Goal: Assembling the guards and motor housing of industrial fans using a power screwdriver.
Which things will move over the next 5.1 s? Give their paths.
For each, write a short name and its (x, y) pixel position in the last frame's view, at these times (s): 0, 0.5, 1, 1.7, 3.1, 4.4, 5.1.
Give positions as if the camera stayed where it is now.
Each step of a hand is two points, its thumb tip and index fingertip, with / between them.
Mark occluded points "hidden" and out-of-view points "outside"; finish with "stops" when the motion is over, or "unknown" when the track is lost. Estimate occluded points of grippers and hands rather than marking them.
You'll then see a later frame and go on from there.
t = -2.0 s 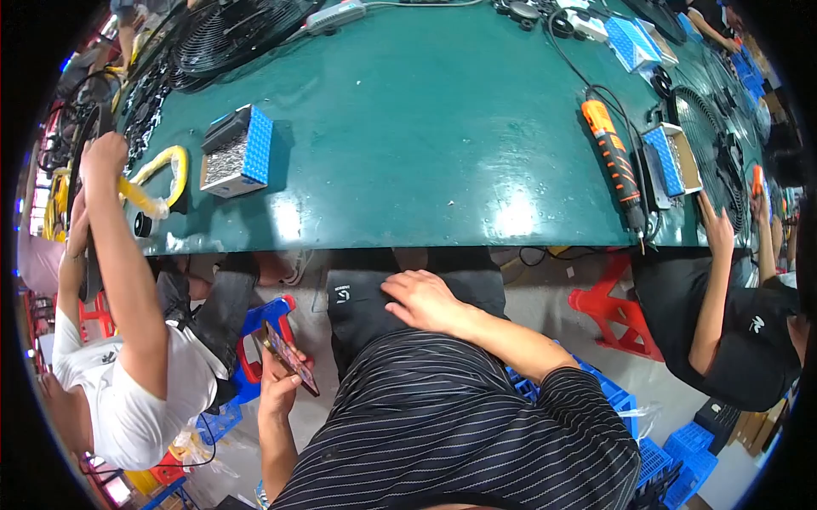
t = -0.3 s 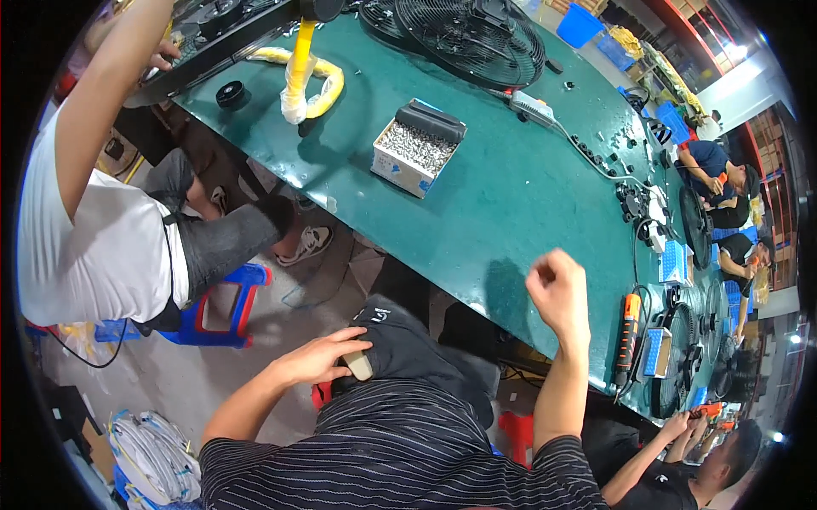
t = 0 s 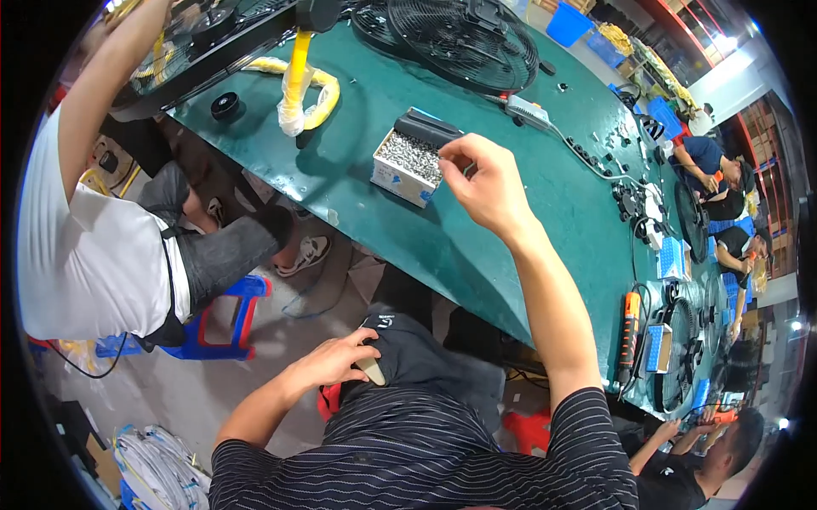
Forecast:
smartphone: (371, 370) (355, 382) hidden hidden hidden hidden hidden
left hand: (365, 382)/(378, 359) (356, 392)/(352, 372) (374, 355)/(385, 339) (384, 147)/(394, 117) (446, 138)/(461, 129) (341, 128)/(337, 98) (373, 306)/(377, 275)
right hand: (445, 166)/(447, 156) (435, 127)/(439, 105) (438, 127)/(445, 116) (428, 130)/(437, 118) unknown

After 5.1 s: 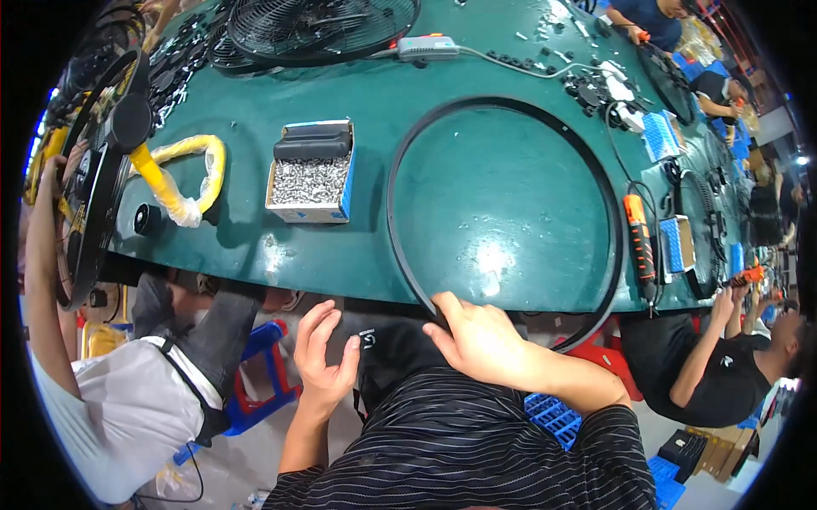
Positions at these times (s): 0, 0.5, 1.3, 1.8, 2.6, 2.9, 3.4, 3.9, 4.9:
black fan rim ring: (504, 227) (486, 233) (465, 233) (478, 232) (486, 231) (490, 231) (535, 186) (486, 200) (471, 198)
left hand: (352, 338)/(337, 314) (357, 296)/(351, 269) (345, 242)/(333, 208) (346, 250)/(342, 214) (386, 312)/(372, 273) (418, 334)/(383, 284) (484, 324)/(445, 218) (388, 227)/(366, 186) (343, 219)/(328, 194)
right hand: (434, 332)/(441, 302) (642, 266)/(637, 262) (636, 270)/(623, 264) (609, 265)/(609, 263) (611, 241)/(611, 244) (614, 264)/(619, 251) (620, 269)/(621, 260) (590, 289)/(596, 275) (593, 245)/(601, 238)

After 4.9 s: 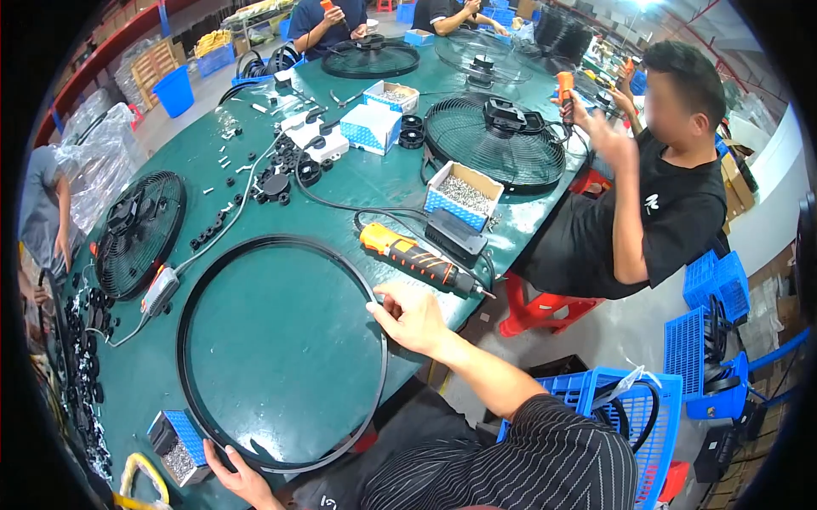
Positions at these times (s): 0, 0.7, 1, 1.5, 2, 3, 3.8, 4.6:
black fan rim ring: (283, 353) (290, 342) (283, 344) (268, 347) (288, 345) (280, 356) stops
black wire fan guard with motor housing: (494, 140) (494, 140) (494, 140) (494, 140) (494, 140) (379, 152) (240, 353) (281, 347)
left hand: (223, 452)/(205, 443) (240, 444)/(212, 438) (239, 446)/(211, 442) (222, 441)/(199, 436) (227, 452)/(204, 443) (225, 367)/(141, 327) outside (267, 459)/(225, 448)
right hand: (371, 309)/(378, 291) (496, 150)/(488, 125) (404, 255)/(404, 213) (375, 297)/(380, 279) (468, 130)/(480, 90) (420, 107)/(451, 21) (465, 352)/(486, 270) (295, 353)/(221, 308)

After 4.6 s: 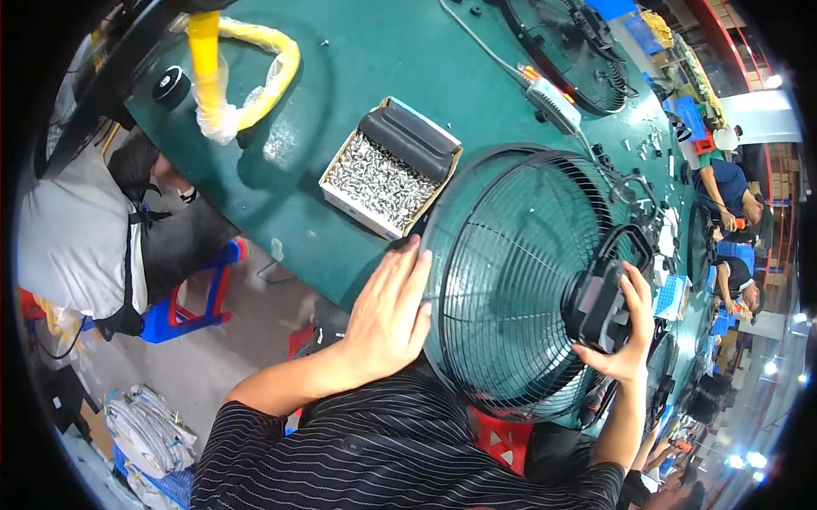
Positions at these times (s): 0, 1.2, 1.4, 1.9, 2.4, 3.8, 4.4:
black fan rim ring: (517, 280) (527, 283) (521, 284) (524, 281) (515, 276) (549, 307) (563, 322)
black wire fan guard with motor housing: (536, 283) (536, 283) (531, 284) (535, 286) (529, 277) (536, 289) (558, 309)
left hand: (424, 307)/(425, 249) (430, 288)/(445, 242) (431, 284)/(440, 241) (437, 264)/(443, 222) (438, 207)/(436, 162) (367, 139)/(381, 108) (418, 188)/(426, 146)
right hand: (578, 346)/(623, 277) (562, 354)/(600, 285) (569, 357)/(616, 281) (615, 359)/(619, 338) (590, 362)/(598, 340) (520, 408)/(591, 379) (530, 409)/(582, 373)

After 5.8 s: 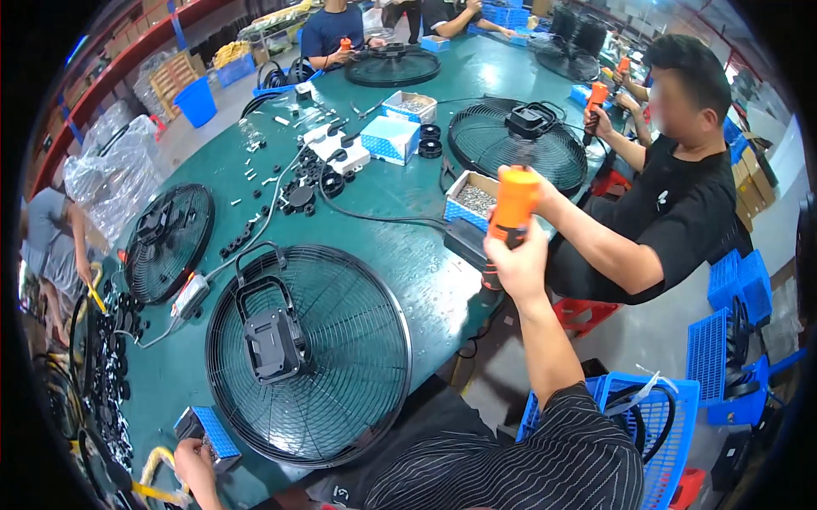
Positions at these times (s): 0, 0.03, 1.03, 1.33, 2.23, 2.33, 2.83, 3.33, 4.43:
black fan rim ring: (309, 357) (309, 357) (309, 357) (309, 357) (309, 357) (309, 357) (309, 357) (326, 357) (328, 362)
black wire fan guard with motor housing: (304, 353) (304, 353) (304, 353) (304, 353) (304, 353) (304, 353) (304, 353) (320, 352) (319, 362)
orange and black power screwdriver: (508, 227) (517, 232) (482, 272) (499, 290) (484, 342) (482, 341) (464, 261) (417, 250) (420, 258)
small silver screw: hidden hidden hidden hidden (379, 402) (383, 396) (397, 348) (407, 314) hidden
left hand: (203, 452)/(196, 447) (203, 451)/(196, 447) (190, 450)/(185, 443) (203, 451)/(201, 440) (370, 406)/(376, 382) (380, 402)/(386, 377) (382, 300)/(400, 291) (383, 308)/(402, 302) (398, 306)/(403, 309)
right hand: (481, 235)/(488, 212) (496, 230)/(502, 209) (445, 284)/(452, 254) (462, 303)/(474, 256) (533, 334)/(499, 269) (532, 338)/(495, 272) (474, 241)/(430, 194) (391, 239)/(370, 209) (402, 269)/(383, 225)

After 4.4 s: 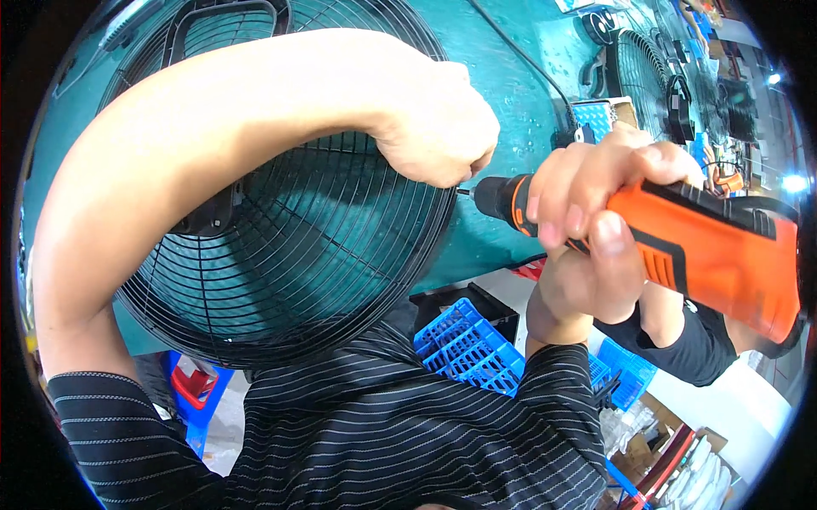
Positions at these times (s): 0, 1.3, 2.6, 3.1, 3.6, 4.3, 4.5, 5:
black fan rim ring: (281, 185) (265, 189) (245, 164) (245, 164) (245, 164) (245, 164) (245, 164) (255, 190)
black wire fan guard with motor housing: (268, 191) (253, 187) (235, 158) (235, 158) (235, 158) (235, 158) (235, 158) (243, 183)
orange and black power screwdriver: (638, 232) (594, 307) (559, 284) (591, 328) (467, 448) (470, 444) (465, 454) (398, 474)
left hand: (452, 172)/(446, 174) (274, 354)/(222, 311) (82, 265)/(71, 258) (107, 297)/(107, 288) (293, 387)/(291, 375) (332, 377)/(330, 369) (330, 350)/(313, 349) (337, 320)/(309, 303)
right hand: (617, 229)/(652, 123) (595, 285)/(634, 237) (556, 260)/(585, 218) (609, 329)/(632, 272) outside/(610, 451) (541, 500)/(573, 449) outside/(554, 486) outside

